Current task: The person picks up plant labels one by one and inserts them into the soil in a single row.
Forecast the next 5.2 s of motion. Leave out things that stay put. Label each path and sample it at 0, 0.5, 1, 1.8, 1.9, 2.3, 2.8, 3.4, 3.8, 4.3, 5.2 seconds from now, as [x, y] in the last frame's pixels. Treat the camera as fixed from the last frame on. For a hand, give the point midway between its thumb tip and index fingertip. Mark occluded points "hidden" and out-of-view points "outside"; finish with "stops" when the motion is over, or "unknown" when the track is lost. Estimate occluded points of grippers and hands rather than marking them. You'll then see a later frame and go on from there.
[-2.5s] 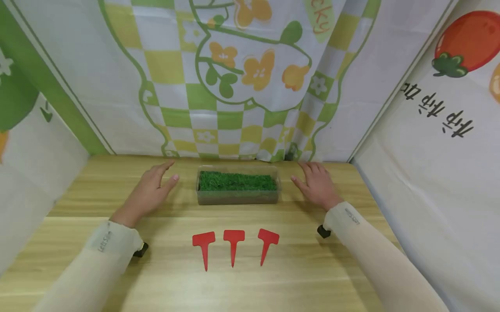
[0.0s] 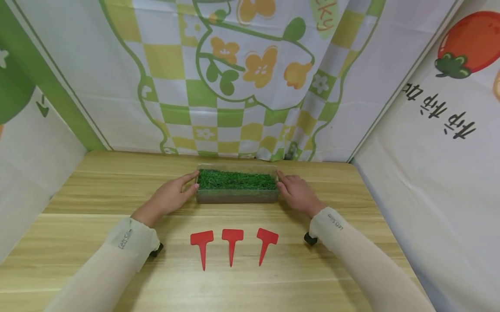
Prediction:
clear planter box with soil and green grass: [237, 185] [238, 186] [237, 189] [237, 193] stops
right hand: [270, 176] [270, 178] [271, 181] [272, 186] stops

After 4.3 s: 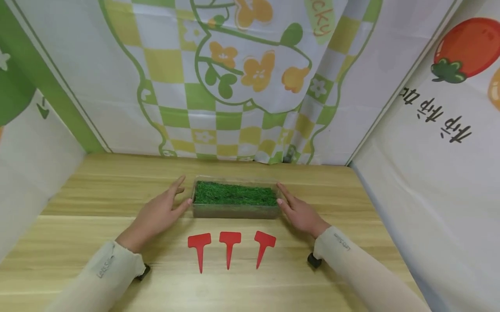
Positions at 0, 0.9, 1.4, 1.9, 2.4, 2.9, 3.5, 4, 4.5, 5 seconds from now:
left hand: [184, 187] [199, 242] [202, 245] [201, 249] [201, 246] [201, 246] [203, 247] [206, 243] [202, 234] [201, 228]

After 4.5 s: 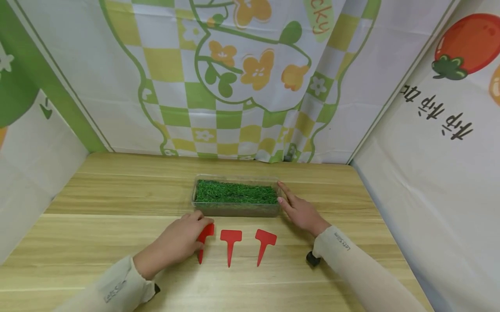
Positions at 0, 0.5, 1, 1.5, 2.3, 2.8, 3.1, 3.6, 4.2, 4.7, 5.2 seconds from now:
red T-shaped plant label: [203, 237] [202, 235] [204, 215] [212, 190] [215, 185] [215, 187] stops
left hand: [203, 232] [202, 226] [202, 212] [208, 186] [212, 181] [212, 183] [212, 184] [211, 185] [214, 182] [218, 193] [229, 233]

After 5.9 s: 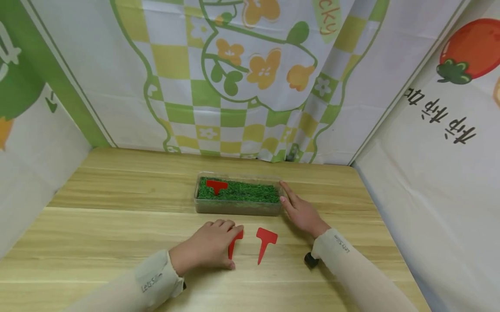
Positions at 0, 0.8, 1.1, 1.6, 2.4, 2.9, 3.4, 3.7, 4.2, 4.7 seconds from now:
red T-shaped plant label: [233, 240] [233, 240] [234, 239] [233, 239] [233, 239] [234, 237] [233, 235] [232, 236] [233, 228] [235, 211]
left hand: [234, 245] [235, 246] [235, 246] [235, 246] [233, 243] [231, 244] [232, 232] [230, 227] [230, 223] [232, 206]

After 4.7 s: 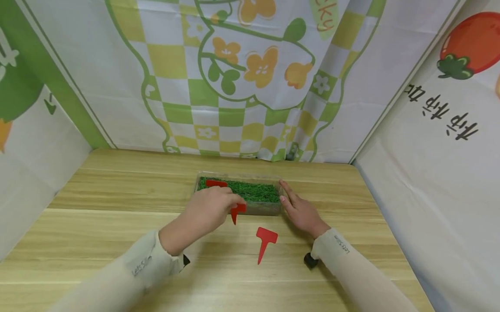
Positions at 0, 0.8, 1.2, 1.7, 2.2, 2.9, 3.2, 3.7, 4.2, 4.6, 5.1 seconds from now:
red T-shaped plant label: [234, 211] [242, 187] [241, 181] [239, 181] [239, 184] stops
left hand: [231, 205] [236, 182] [234, 177] [235, 178] [238, 180] [238, 183] [238, 184] [239, 181] [237, 176] [246, 189] [257, 219]

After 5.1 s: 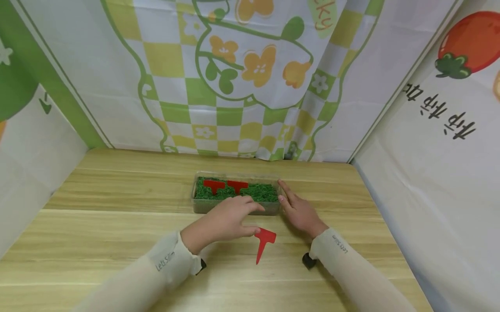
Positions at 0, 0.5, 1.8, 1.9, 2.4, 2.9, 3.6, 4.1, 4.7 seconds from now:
red T-shaped plant label: [264, 241] [264, 241] [265, 241] [265, 241] [266, 239] [265, 238] [262, 238] [261, 224] [264, 200]
left hand: [255, 219] [263, 242] [265, 249] [265, 247] [264, 243] [265, 238] [259, 229] [256, 215] [259, 191]

